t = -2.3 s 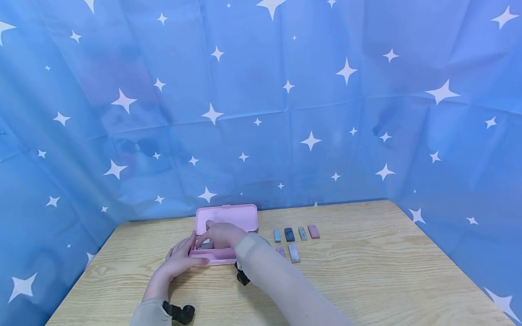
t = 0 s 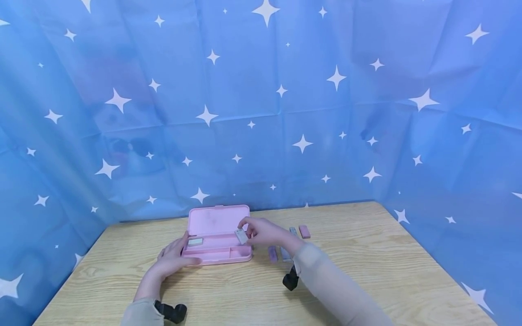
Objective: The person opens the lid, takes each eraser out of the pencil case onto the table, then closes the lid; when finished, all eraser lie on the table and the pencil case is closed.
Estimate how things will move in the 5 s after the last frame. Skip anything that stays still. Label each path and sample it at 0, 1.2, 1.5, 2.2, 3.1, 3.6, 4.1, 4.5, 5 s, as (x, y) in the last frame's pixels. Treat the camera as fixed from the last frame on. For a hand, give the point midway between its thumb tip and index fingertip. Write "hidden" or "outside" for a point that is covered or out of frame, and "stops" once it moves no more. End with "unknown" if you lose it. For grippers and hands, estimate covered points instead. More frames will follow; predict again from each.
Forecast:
light gray eraser: (241, 236) (271, 235) (284, 237) (298, 244) (299, 250) stops
right hand: (247, 237) (278, 236) (290, 240) (304, 246) (305, 251) (305, 251) (305, 252) (305, 250) (297, 238)

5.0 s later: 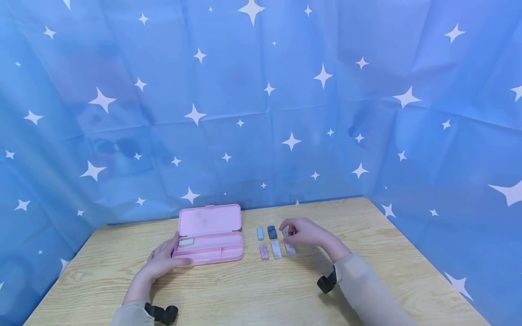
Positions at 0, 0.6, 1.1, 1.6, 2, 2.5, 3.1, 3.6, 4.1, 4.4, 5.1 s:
pale green-white eraser: (186, 243) (186, 243) (186, 243) (186, 243) (186, 243) (186, 243) (186, 243) (187, 242) (189, 243) (192, 243) (200, 233)
right hand: (287, 235) (251, 229) (219, 230) (201, 238) (196, 242) (194, 241) (194, 242) (195, 241) (196, 242) (198, 245) (207, 235)

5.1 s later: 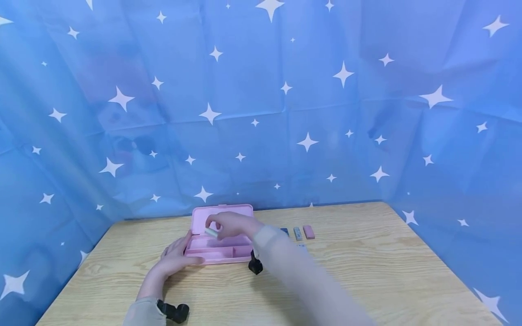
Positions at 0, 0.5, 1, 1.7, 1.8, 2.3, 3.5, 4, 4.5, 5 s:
pale green-white eraser: (212, 233) (229, 230) (239, 228) (259, 231) (263, 232) (285, 238) (317, 246) (316, 250) stops
right hand: (219, 235) (236, 232) (245, 232) (265, 232) (268, 234) (290, 240) (324, 249) stops

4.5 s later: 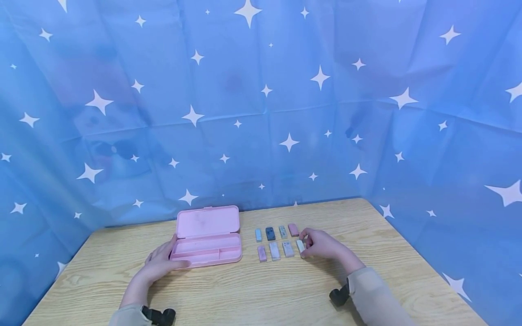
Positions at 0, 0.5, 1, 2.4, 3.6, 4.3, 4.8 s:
right hand: (307, 248) (307, 249) (307, 247) (254, 203) (244, 209) (244, 210) (241, 216)

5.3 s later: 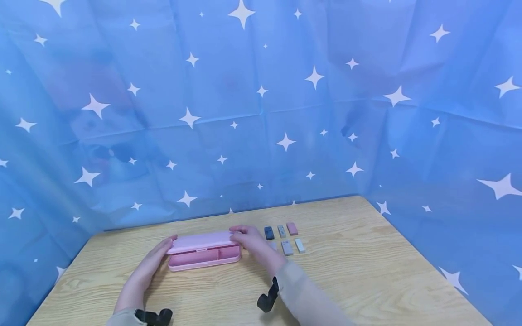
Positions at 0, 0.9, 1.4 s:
left hand: (179, 238) (187, 247) (188, 248)
right hand: (236, 234) (233, 245) (233, 247)

